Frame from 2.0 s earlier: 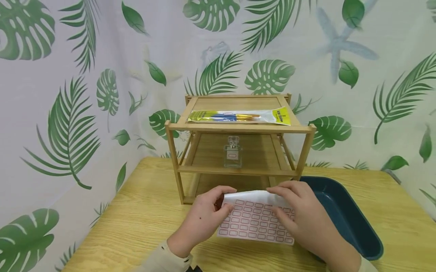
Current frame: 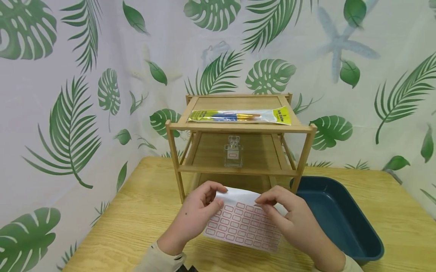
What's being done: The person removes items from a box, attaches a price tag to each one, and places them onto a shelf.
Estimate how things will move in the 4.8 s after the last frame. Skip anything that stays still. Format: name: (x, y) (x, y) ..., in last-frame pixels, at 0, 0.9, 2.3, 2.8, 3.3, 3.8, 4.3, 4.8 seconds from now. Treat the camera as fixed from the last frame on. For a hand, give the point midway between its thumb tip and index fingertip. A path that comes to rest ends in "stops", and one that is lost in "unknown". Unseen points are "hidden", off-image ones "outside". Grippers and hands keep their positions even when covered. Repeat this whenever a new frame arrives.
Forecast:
sheet of red-bordered price labels: (244, 221) (188, 218) (170, 226) stops
small price tag sticker: (258, 204) (261, 204) (257, 217) (253, 225) (251, 231) (247, 235) stops
left hand: (231, 191) (179, 184) (176, 193) (204, 195) (234, 204) (250, 216) stops
right hand: (263, 198) (267, 196) (264, 209) (260, 215) (257, 222) (255, 225) (254, 226) (257, 219)

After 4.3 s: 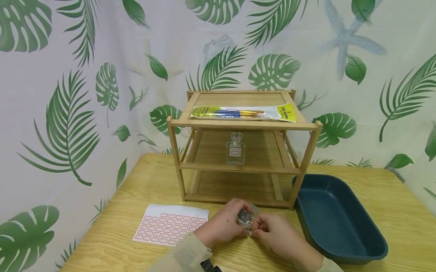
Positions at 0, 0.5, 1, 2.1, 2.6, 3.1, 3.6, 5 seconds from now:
small clear round jar of metal tacks: (247, 219) (248, 219) (247, 218) (246, 220) (247, 221) (247, 222) (246, 222) (237, 189)
small price tag sticker: (249, 233) (249, 231) (245, 232) (245, 232) (245, 234) (245, 235) (244, 234) (235, 199)
left hand: (255, 216) (254, 214) (252, 210) (252, 210) (233, 193) (199, 166) (185, 151) (186, 153)
right hand: (256, 224) (259, 217) (250, 212) (253, 212) (253, 213) (252, 213) (252, 213) (244, 182)

